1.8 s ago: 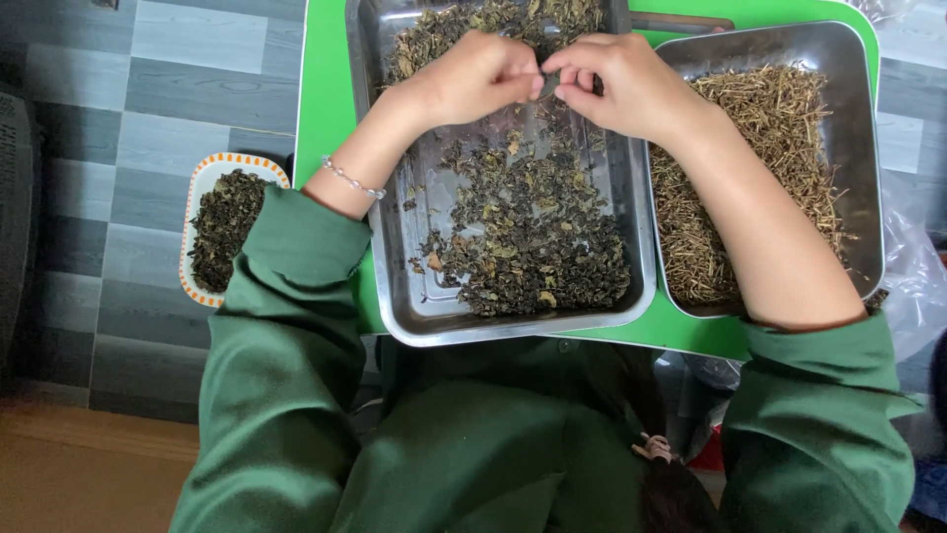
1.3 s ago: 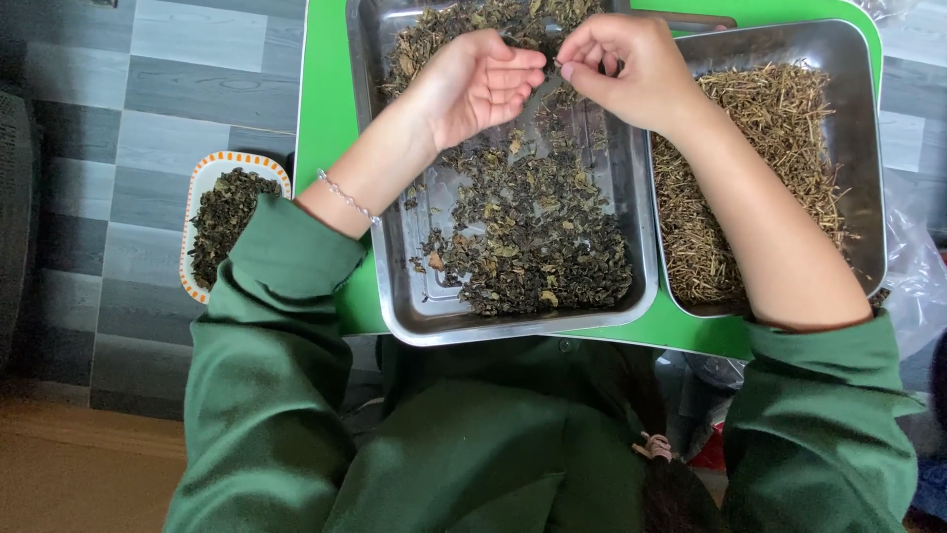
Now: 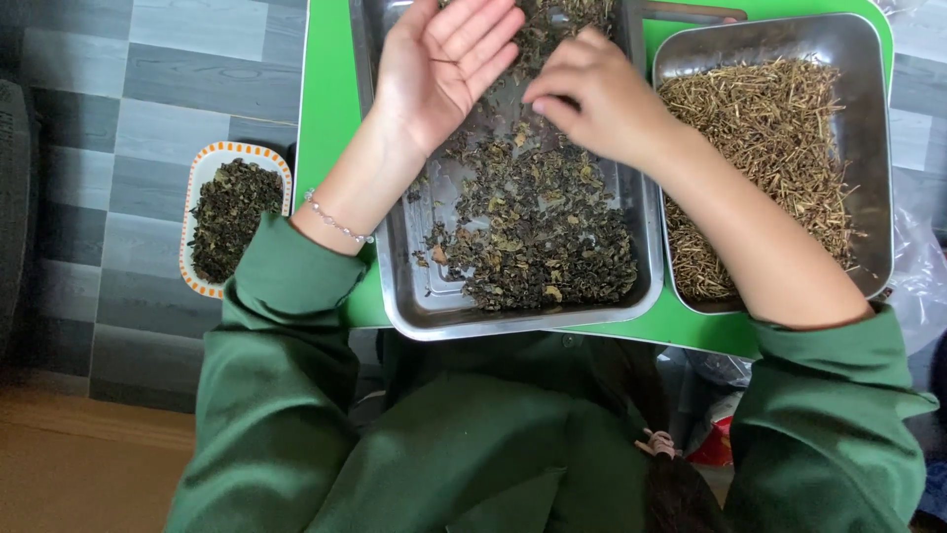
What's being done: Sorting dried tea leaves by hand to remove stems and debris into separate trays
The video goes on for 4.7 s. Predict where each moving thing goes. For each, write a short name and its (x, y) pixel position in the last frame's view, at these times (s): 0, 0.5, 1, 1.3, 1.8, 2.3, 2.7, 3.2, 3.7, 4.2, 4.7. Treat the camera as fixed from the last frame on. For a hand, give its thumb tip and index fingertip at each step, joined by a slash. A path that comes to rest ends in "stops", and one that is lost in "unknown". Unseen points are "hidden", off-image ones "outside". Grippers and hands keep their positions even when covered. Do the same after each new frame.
small bunch of tea stems: hidden hidden hidden hidden hidden hidden hidden hidden (463, 82) (475, 96) (499, 116)
left hand: outside (430, 4)/(490, 1) (429, 7)/(484, 8) (428, 10)/(492, 9) (482, 41)/(545, 59) (456, 32)/(514, 26) (455, 35)/(514, 32) (486, 52)/(548, 64) (444, 35)/(503, 23) (457, 43)/(519, 44) (481, 56)/(545, 74)
right hand: (539, 101)/(533, 96) (542, 106)/(543, 104) (552, 112)/(557, 106) (564, 93)/(566, 92) (557, 71)/(545, 61) (561, 104)/(565, 102) (576, 73)/(573, 70) (575, 55)/(570, 48) (557, 92)/(561, 84) (577, 54)/(572, 55) (554, 67)/(532, 51)

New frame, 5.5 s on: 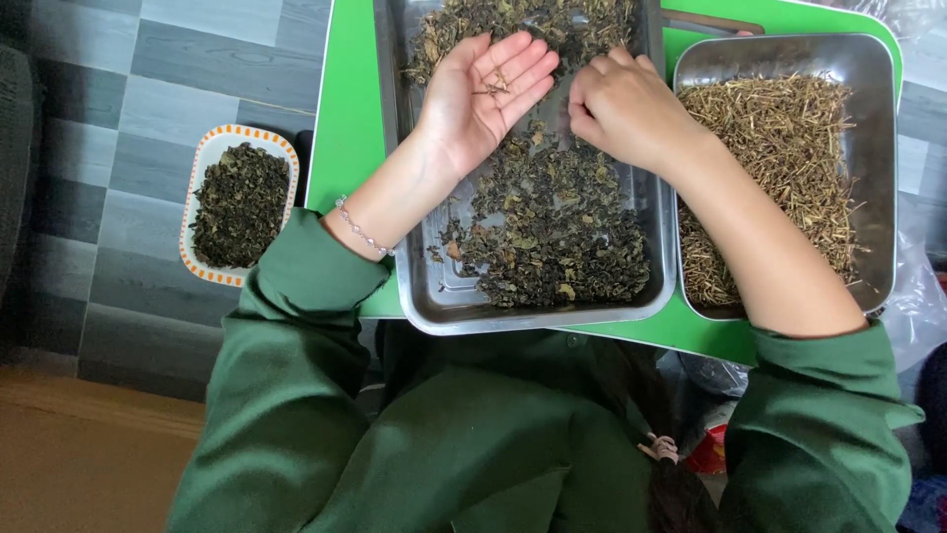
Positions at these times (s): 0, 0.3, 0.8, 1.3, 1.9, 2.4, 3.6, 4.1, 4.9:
small bunch of tea stems: (496, 86) (527, 113) (502, 89) (505, 94) (526, 115) (508, 96) (496, 84) stops
left hand: (482, 38)/(528, 40) (511, 55)/(569, 74) (486, 43)/(545, 36) (491, 43)/(550, 47) (522, 64)/(575, 86) (494, 46)/(550, 52) (478, 36)/(534, 33) (472, 36)/(525, 31) (474, 36)/(526, 31)
right hand: (582, 105)/(588, 103) (580, 70)/(584, 65) (580, 99)/(591, 86) (610, 64)/(605, 64) (582, 70)/(559, 53) (606, 90)/(602, 82) (602, 88)/(588, 78) (613, 90)/(589, 83) (581, 117)/(580, 107)

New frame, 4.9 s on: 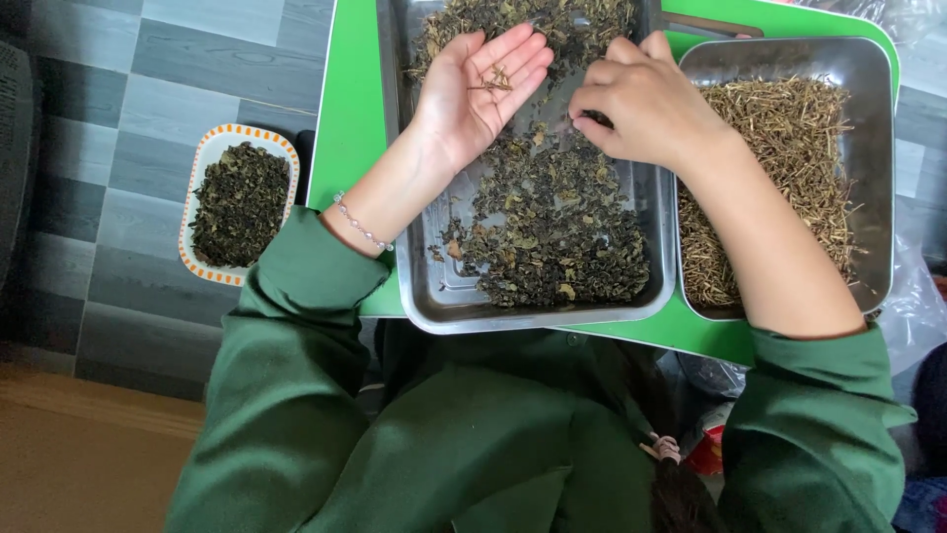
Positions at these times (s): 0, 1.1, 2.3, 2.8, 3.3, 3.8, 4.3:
small bunch of tea stems: (494, 81) (499, 84) (506, 81) (535, 114) (512, 96) (530, 110) hidden
left hand: (476, 36)/(528, 31) (480, 38)/(533, 35) (488, 35)/(541, 35) (519, 56)/(575, 78) (495, 43)/(554, 50) (517, 63)/(571, 78) (795, 29)/(787, 79)
right hand: (583, 117)/(582, 107) (564, 111)/(570, 107) (584, 116)/(591, 104) (571, 93)/(576, 92) (587, 70)/(579, 66) (578, 88)/(570, 88) outside/(913, 65)

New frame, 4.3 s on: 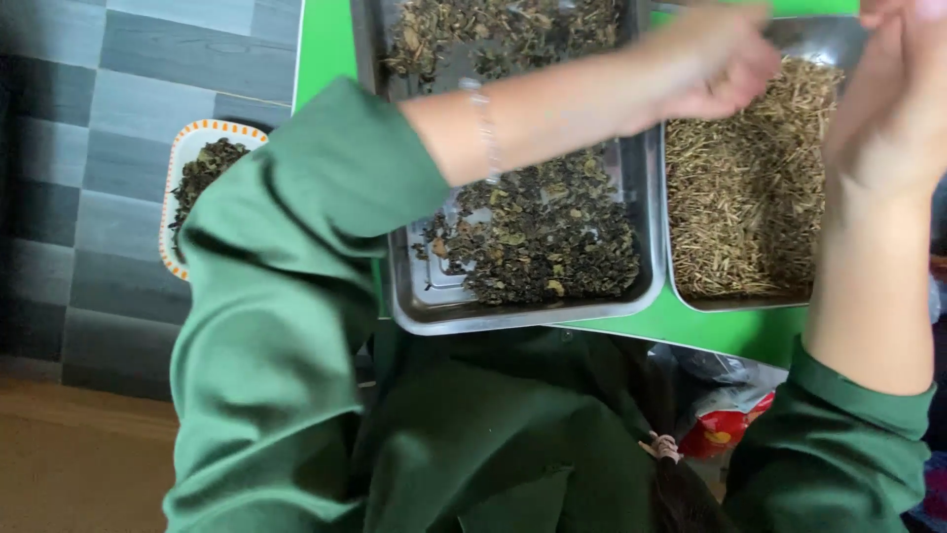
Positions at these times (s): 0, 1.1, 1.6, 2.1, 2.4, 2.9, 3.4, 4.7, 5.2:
left hand: (772, 12)/(766, 63) outside (473, 69)/(492, 53) (449, 71)/(471, 51) (452, 81)/(473, 72) (451, 87)/(469, 82) (446, 79)/(459, 75) (461, 84)/(470, 80) (454, 90)/(460, 96)
right hand: outside/(889, 45) (600, 135)/(571, 92) (585, 157)/(545, 129) (562, 109)/(517, 59) (544, 104)/(516, 84) (530, 105)/(510, 102) (518, 95)/(507, 87) (530, 88)/(517, 86) (511, 94)/(512, 94)

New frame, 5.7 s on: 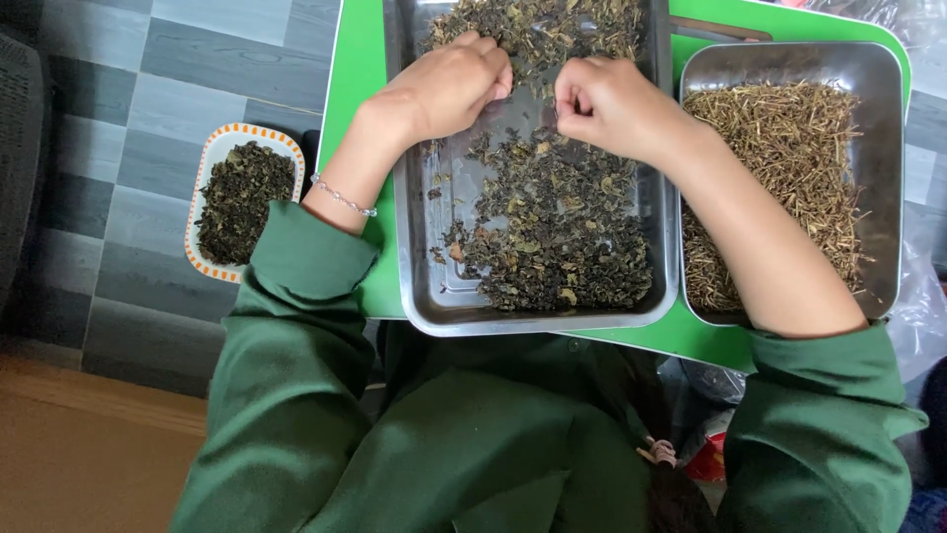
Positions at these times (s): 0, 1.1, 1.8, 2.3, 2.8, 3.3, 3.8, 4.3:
left hand: (488, 89)/(489, 90) (529, 99)/(526, 106) (483, 57)/(494, 63) (460, 80)/(513, 72) (463, 83)/(496, 82) (469, 82)/(481, 84) (471, 84)/(491, 84) (472, 81)/(476, 80)
right hand: (567, 120)/(570, 112) (546, 102)/(546, 97) (723, 158)/(717, 153) (657, 116)/(673, 126) (536, 85)/(526, 74) (536, 98)/(542, 87) (536, 96)/(524, 90) (532, 95)/(511, 88)

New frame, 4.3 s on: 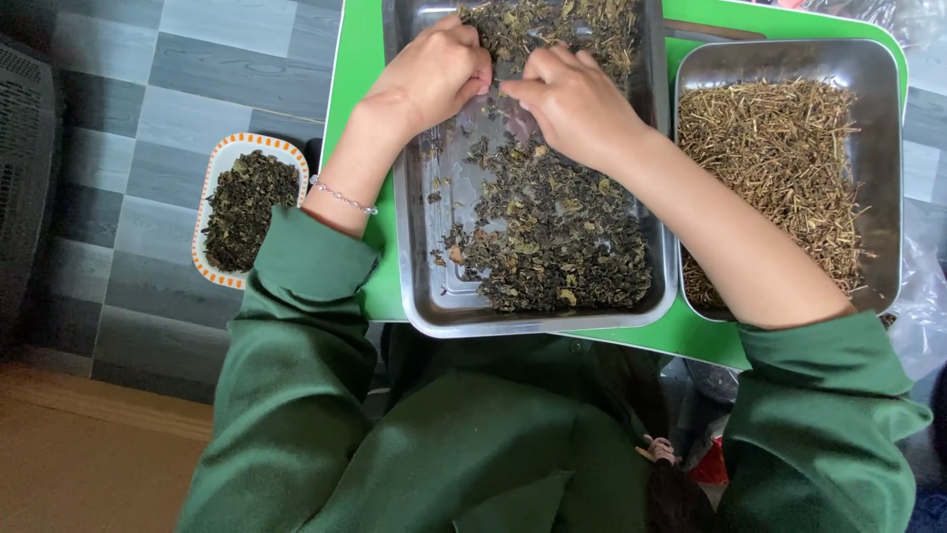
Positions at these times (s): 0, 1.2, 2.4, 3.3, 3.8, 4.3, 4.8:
left hand: (470, 84)/(474, 83) (471, 83)/(472, 86) (624, 83)/(618, 93) (600, 57)/(615, 47) (505, 83)/(528, 106) (496, 73)/(529, 85) (495, 62)/(524, 62)
right hand: (530, 97)/(509, 90) (517, 116)/(518, 120) (742, 143)/(733, 146) (745, 217)/(754, 191) (700, 211)/(699, 193) (565, 92)/(570, 94) (593, 109)/(602, 117)

